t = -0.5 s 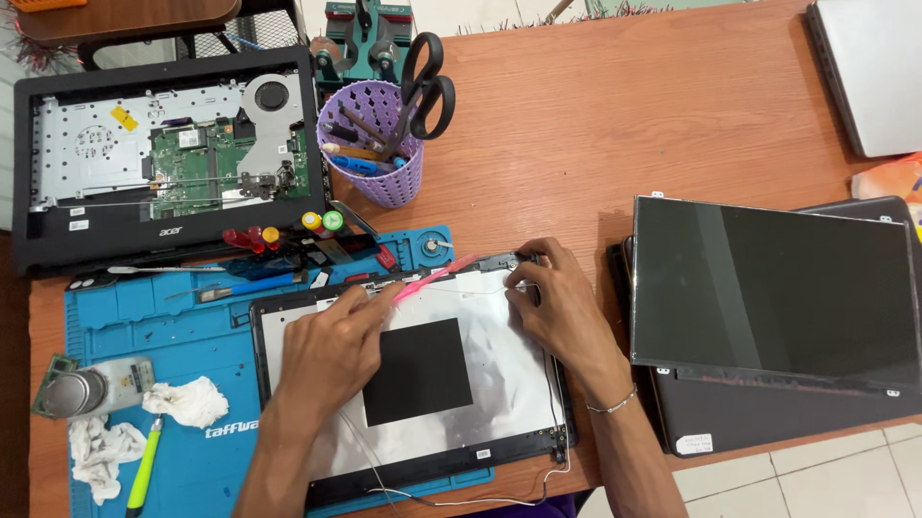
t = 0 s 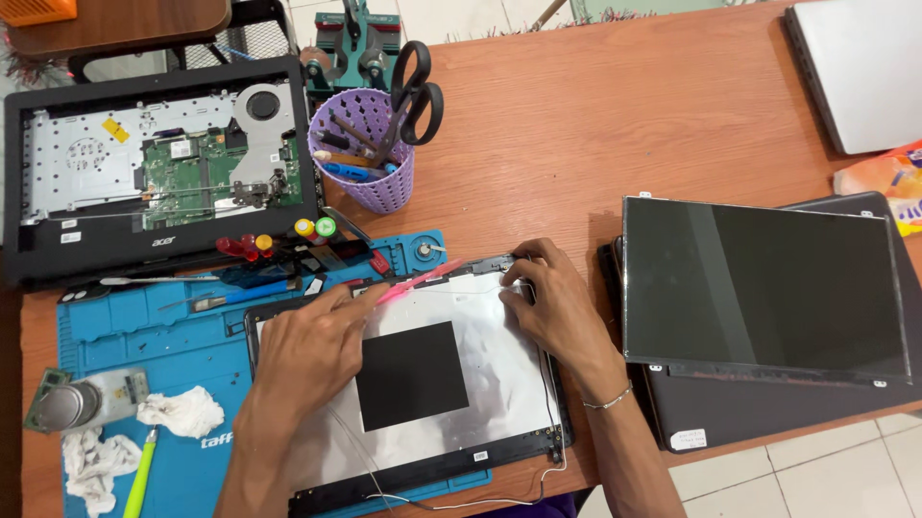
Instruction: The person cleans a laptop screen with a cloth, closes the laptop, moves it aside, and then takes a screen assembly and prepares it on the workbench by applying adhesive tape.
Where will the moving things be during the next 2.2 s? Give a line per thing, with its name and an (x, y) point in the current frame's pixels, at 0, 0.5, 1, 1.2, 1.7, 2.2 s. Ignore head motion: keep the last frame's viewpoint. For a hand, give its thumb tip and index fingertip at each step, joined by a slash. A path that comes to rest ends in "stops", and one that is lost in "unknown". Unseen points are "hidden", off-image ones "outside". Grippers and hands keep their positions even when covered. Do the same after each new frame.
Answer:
pink toothbrush: (418, 281) (441, 281) (457, 278) (453, 265) (473, 274) (476, 270)
left hand: (359, 319)/(386, 284) (384, 315)/(413, 281) (398, 307)/(422, 278) (398, 304)/(421, 272) (412, 303)/(435, 271) (417, 304)/(441, 272)
right hand: (505, 296)/(509, 282) (508, 310)/(531, 266) (506, 309)/(526, 280) stops

